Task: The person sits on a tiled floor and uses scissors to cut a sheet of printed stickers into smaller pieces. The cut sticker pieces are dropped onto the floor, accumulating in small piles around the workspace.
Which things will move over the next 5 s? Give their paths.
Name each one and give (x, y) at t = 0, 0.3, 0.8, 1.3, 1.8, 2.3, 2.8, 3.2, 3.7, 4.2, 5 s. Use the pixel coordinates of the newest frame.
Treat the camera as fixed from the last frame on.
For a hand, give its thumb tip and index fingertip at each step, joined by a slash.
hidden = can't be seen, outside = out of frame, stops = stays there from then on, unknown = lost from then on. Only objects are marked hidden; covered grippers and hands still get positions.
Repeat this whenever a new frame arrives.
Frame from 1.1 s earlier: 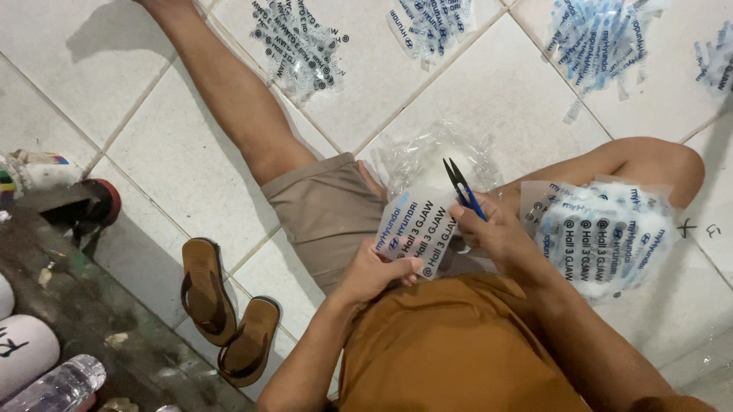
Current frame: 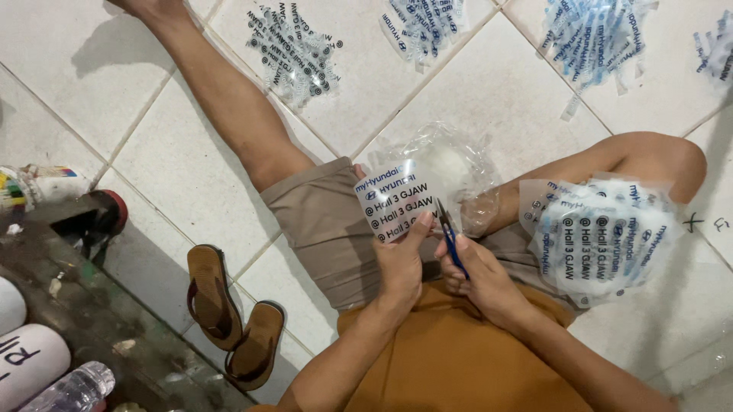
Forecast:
blue-handled snip scissors: (449, 236) (450, 236) (452, 232) (455, 225) (456, 209) (461, 206) (459, 236) (458, 238) (458, 238) (458, 236) (448, 220)
clear printed Hyundai sticker sheet: (396, 203) (396, 203) (400, 206) (412, 212) (415, 219) (402, 213) (400, 210) (403, 212) (404, 214) (409, 219) (414, 223)
left hand: (431, 204)/(419, 202) (432, 201)/(421, 200) (436, 209)/(425, 208) (447, 223)/(434, 220) (445, 240)/(435, 238) (435, 227)/(424, 223) (427, 219)/(422, 219) (426, 222)/(423, 221) (431, 226)/(426, 225) (440, 231)/(435, 232) (440, 240)/(433, 242)
right hand: (461, 235)/(435, 251) (462, 233)/(436, 250) (465, 234)/(443, 254) (467, 223)/(446, 247) (468, 209)/(452, 237) (442, 217)/(447, 226) (474, 237)/(452, 259) (472, 238)/(449, 259) (473, 238)/(451, 263) (472, 237)/(453, 262) (459, 219)/(448, 250)

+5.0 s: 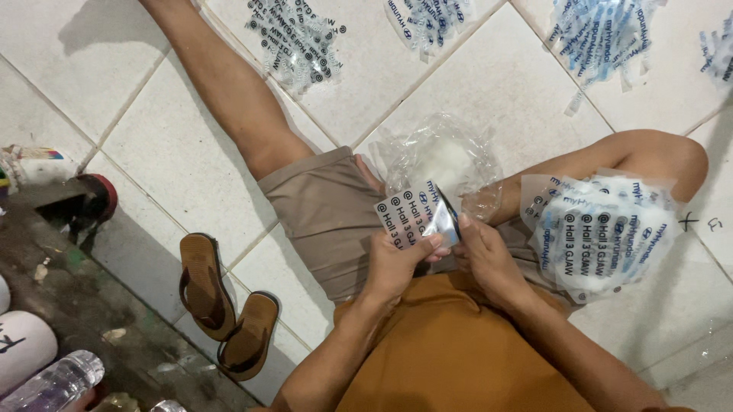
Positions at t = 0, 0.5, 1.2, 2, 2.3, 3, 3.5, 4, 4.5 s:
blue-handled snip scissors: (451, 214) (461, 227) (455, 233) (459, 222) (462, 211) (541, 161) (635, 36) (614, 34) (528, 110)
clear printed Hyundai sticker sheet: (417, 216) (392, 201) (406, 198) (421, 202) (431, 205) (508, 155) (613, 26) (580, 21) (511, 19)
left hand: (442, 234)/(435, 235) (420, 220)/(419, 223) (436, 219)/(436, 219) (454, 228)/(452, 229) (460, 235)/(454, 234) (537, 197)/(526, 197) (625, 67)/(609, 65) (591, 60)/(581, 60) (530, 57)/(525, 54)
right hand: (462, 213)/(450, 245) (475, 223)/(462, 259) (470, 231)/(453, 261) (471, 221)/(451, 248) (478, 214)/(463, 248) (551, 155)/(512, 197) (641, 32)/(609, 64) (601, 40)/(591, 52) (535, 121)/(507, 134)

